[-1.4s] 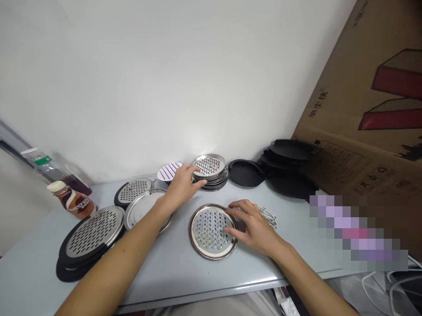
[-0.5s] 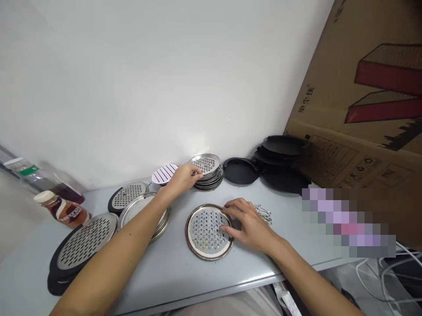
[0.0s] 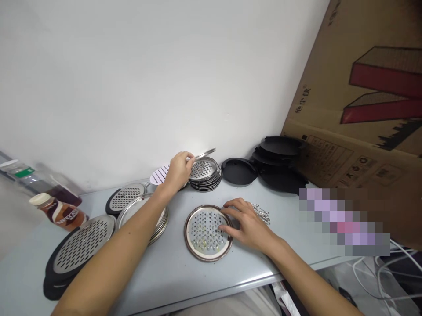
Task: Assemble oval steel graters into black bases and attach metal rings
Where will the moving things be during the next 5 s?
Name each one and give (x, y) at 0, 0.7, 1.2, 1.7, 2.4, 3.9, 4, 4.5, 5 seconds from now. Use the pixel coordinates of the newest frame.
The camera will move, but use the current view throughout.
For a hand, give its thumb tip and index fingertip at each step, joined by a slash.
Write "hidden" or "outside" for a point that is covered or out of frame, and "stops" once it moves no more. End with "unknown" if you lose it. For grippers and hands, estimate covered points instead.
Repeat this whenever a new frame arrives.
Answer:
perforated steel lid: (201, 155) (209, 207) (208, 227) (205, 230) stops
black plastic base: (239, 170) (239, 170) (239, 170) (239, 170) (239, 170) (239, 170) (239, 170) (238, 171) (237, 162)
left hand: (194, 158)/(196, 159) (186, 211)/(189, 212) (185, 227)/(184, 241) (181, 229)/(183, 242) (200, 255)/(194, 218) (201, 259)/(201, 220) stops
right hand: (222, 227)/(220, 213) (235, 203)/(229, 194) (225, 211)/(223, 212) (220, 216)/(219, 217) (221, 244)/(216, 215) (220, 234)/(213, 210) (226, 196)/(221, 185) (233, 164)/(234, 159) (253, 155)/(252, 148)

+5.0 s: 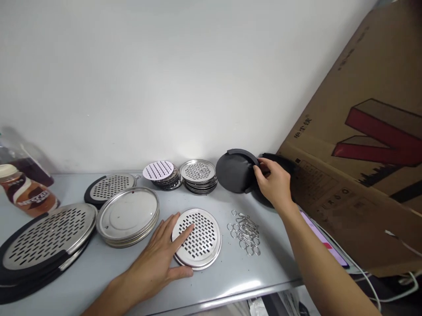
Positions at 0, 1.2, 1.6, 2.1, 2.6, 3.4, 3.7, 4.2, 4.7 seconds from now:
black plastic base: (237, 171) (207, 236) (203, 235) (200, 236) (199, 236) (197, 239) (197, 236) (196, 236) (201, 239)
left hand: (187, 269)/(191, 226) (189, 274)/(188, 225) (192, 274)/(193, 225) (194, 275)/(193, 222) (185, 265)/(184, 213) (181, 237)/(184, 211) (184, 229)/(189, 209) (184, 227)/(189, 210) (208, 221)/(215, 216)
right hand: (255, 168)/(255, 160) (219, 244)/(220, 221) (215, 261)/(217, 217) (209, 263)/(214, 217) (209, 262)/(209, 232) (221, 232)/(216, 221) (220, 230)/(214, 227) (219, 230)/(216, 237) (248, 211)/(242, 208)

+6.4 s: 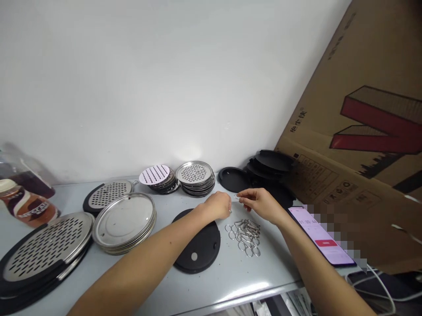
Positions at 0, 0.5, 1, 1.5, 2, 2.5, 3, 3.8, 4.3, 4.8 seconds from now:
metal ring with clip: (235, 200) (196, 203) (196, 214) (195, 216) (194, 222) (196, 222) (196, 220) (194, 221) stops
left hand: (235, 210)/(233, 208) (196, 207)/(196, 206) (193, 213)/(195, 214) (194, 215)/(195, 212) (197, 221)/(199, 216) (198, 229)/(202, 207) (197, 223)/(202, 212) (193, 220)/(199, 215) (194, 219)/(195, 220) (194, 222)/(194, 220)
right hand: (240, 200)/(237, 199) (201, 203)/(198, 200) (204, 212)/(201, 210) (202, 215)/(201, 215) (198, 222)/(197, 224) (200, 216)/(204, 223) (199, 218)/(198, 220) (200, 223)/(197, 225) (202, 226)/(195, 224) (201, 228)/(196, 227)

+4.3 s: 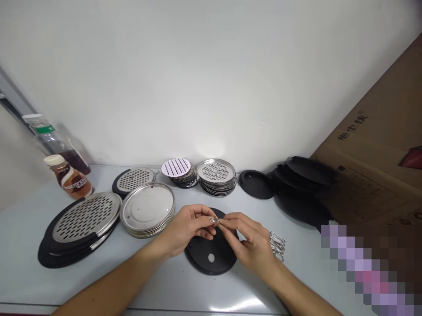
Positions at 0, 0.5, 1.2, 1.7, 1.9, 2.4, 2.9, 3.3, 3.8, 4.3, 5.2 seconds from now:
metal ring with clip: (215, 221) (215, 224) (220, 224) (222, 220) (221, 220) (222, 223) (219, 219) (218, 210) (214, 208) stops
left hand: (217, 220)/(217, 221) (216, 222)/(216, 221) (218, 220)/(222, 215) (222, 227)/(225, 221) (218, 218)/(223, 214) (217, 224)/(223, 222) (214, 217)/(219, 216) (213, 208)/(214, 209) (212, 207)/(213, 205) (208, 206)/(213, 205) (209, 215)/(214, 208)
right hand: (225, 229)/(219, 226) (224, 231)/(219, 229) (224, 225)/(224, 227) (230, 212)/(229, 218) (229, 213)/(230, 219) (224, 220)/(215, 209) (219, 225)/(213, 210) (220, 214)/(217, 206) (220, 212)/(214, 209) (221, 209)/(213, 208) (220, 212)/(211, 211)

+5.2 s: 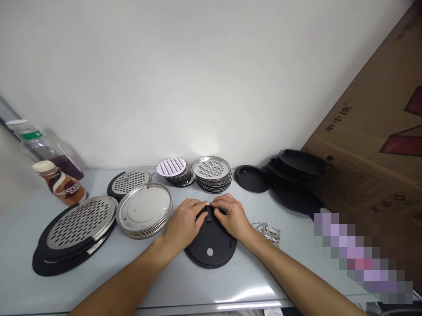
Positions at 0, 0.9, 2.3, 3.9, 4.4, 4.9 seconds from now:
black plastic base: (210, 236) (211, 237) (217, 242) hidden (120, 178) (119, 180)
metal ring with clip: (208, 204) (209, 204) (220, 201) hidden (156, 174) (156, 173)
left hand: (206, 211)/(211, 204) (214, 224)/(212, 205) (221, 241)/(223, 208) unknown
right hand: (217, 208)/(208, 207) (216, 208)/(208, 209) (224, 197)/(224, 204) (224, 203)/(227, 210) (223, 204)/(223, 210) (221, 205)/(221, 211)

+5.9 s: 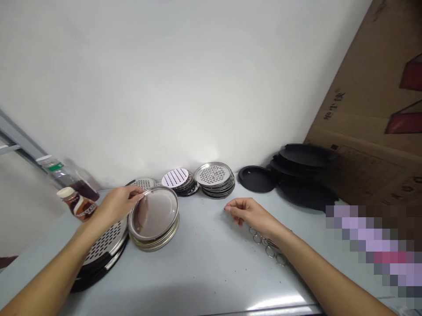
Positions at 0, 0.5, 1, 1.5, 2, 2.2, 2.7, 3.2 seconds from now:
round steel tray: (154, 213) (225, 247) (221, 242) stops
white perforated insert disc: (175, 177) (175, 177) (175, 177) (175, 177) (176, 175) (176, 174) (215, 225) (220, 235)
left hand: (142, 193)/(144, 194) (210, 216)/(210, 219) (204, 217)/(207, 219) (192, 191)/(186, 179) (187, 184)/(174, 169) (186, 182)/(174, 165) (219, 262)/(221, 211) (224, 263)/(225, 217)

